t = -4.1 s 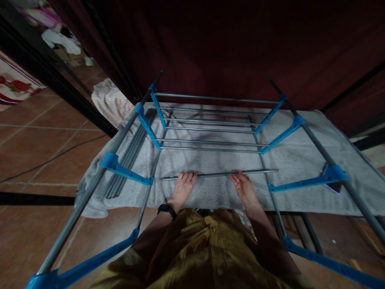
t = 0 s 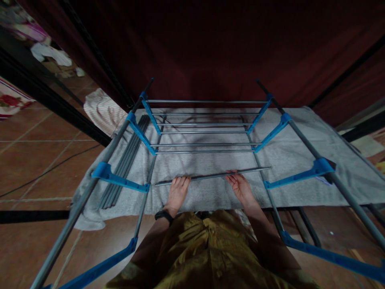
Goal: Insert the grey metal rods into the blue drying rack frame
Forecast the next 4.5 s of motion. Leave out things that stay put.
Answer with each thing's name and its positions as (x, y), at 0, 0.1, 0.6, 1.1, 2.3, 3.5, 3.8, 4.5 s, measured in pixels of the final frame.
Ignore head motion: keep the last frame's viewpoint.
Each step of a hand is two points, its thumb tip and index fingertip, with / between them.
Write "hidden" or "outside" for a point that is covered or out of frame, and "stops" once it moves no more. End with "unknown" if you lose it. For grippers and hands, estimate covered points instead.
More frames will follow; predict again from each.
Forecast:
left hand: (187, 184)/(191, 179) (187, 184)/(191, 179) (186, 185)/(191, 179) (189, 184)/(196, 178) (189, 185)/(198, 178) (188, 185)/(196, 177) (188, 185)/(195, 177) (188, 184)/(192, 178)

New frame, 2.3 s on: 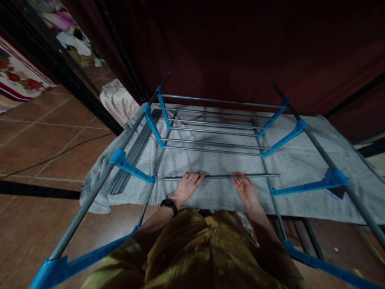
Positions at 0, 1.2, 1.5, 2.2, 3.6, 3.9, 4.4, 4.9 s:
grey metal rod: (221, 177) (219, 176) (219, 176) (217, 176) (214, 175) (214, 174) (213, 174) (210, 172)
left hand: (194, 182)/(204, 175) (193, 181)/(202, 175) (193, 181)/(201, 174) (193, 180)/(198, 175) (194, 179)/(197, 174) (195, 179)/(197, 174) (190, 179)/(196, 173) (187, 175)/(191, 170)
right hand: (241, 176)/(242, 175) (240, 176)/(241, 176) (240, 176)/(241, 176) (240, 177)/(240, 175) (249, 175)/(249, 174) stops

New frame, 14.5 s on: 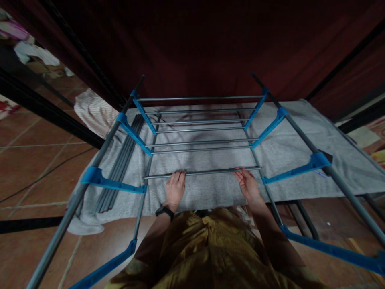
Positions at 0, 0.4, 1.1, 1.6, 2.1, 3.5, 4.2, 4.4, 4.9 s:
right hand: (243, 170)/(244, 171) (243, 170)/(244, 171) (242, 170)/(244, 171) (243, 169)/(244, 171) (243, 170)/(244, 171) (254, 165)/(254, 164) stops

